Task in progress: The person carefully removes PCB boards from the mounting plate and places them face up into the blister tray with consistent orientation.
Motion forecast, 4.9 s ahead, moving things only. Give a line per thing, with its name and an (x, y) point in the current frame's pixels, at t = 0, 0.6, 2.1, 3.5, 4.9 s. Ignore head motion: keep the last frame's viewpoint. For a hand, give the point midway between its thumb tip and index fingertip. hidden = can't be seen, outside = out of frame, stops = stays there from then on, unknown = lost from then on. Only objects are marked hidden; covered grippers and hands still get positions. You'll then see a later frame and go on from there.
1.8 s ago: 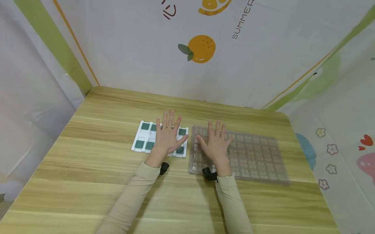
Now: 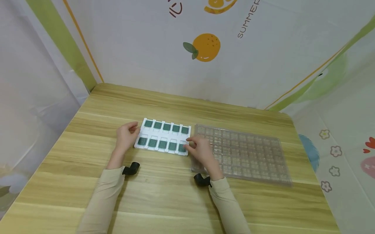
green square PCB board: (182, 148) (182, 148) (189, 142) (201, 129) (202, 130)
right hand: (182, 143) (179, 149) (186, 143) (198, 130) (196, 129)

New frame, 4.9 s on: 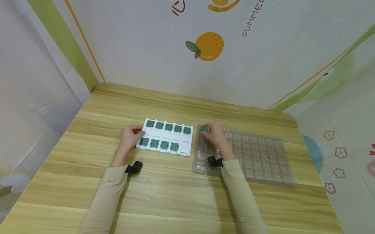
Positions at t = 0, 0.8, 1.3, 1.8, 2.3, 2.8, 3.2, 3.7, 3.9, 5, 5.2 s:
green square PCB board: (175, 147) (175, 147) (175, 147) (175, 147) (174, 146) (174, 146) (175, 145) (178, 142) (181, 141) (196, 137) (201, 136)
right hand: (198, 130) (186, 137) (178, 142) (173, 146) (172, 147) (172, 147) (172, 146) (176, 143) (178, 142) (194, 138) (199, 137)

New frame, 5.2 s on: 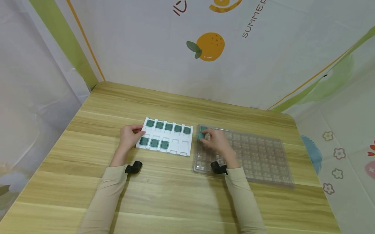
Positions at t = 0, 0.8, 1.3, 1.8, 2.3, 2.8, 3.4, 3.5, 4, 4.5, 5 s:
green square PCB board: (201, 136) (210, 130) stops
right hand: (199, 137) (209, 131) (210, 131) (210, 131) (210, 130) (209, 130) (205, 132) (204, 133) (196, 137) (192, 138) (185, 139)

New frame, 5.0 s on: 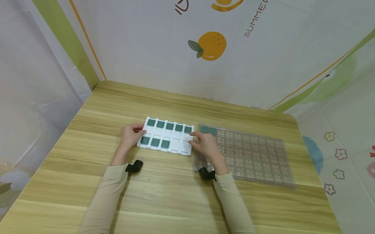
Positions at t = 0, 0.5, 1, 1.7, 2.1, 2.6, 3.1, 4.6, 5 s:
green square PCB board: (165, 144) (165, 144) (165, 144) (165, 144) (165, 144) (165, 143) (168, 141) (191, 138) (197, 138)
right hand: (186, 138) (179, 140) (170, 142) (163, 144) (163, 144) (163, 144) (167, 141) (188, 139) (195, 139)

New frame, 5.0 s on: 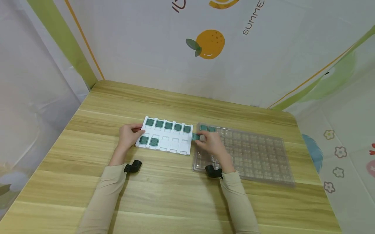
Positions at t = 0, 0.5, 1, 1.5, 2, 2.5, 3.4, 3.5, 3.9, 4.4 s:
green square PCB board: (196, 137) (204, 137) (212, 135) (219, 131) stops
right hand: (193, 138) (202, 138) (209, 137) (217, 133) (219, 132) (219, 132) (216, 131) (215, 131) (212, 131) (204, 132)

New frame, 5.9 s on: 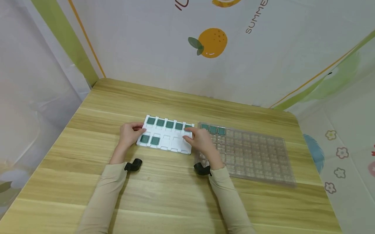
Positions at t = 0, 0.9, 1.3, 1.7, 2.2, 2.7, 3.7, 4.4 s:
green square PCB board: (155, 140) (155, 140) (155, 140) (155, 140) (155, 141) (155, 140) (166, 139) (179, 137)
right hand: (181, 134) (167, 137) (163, 138) (157, 140) (153, 142) (152, 141) (164, 139) (176, 138)

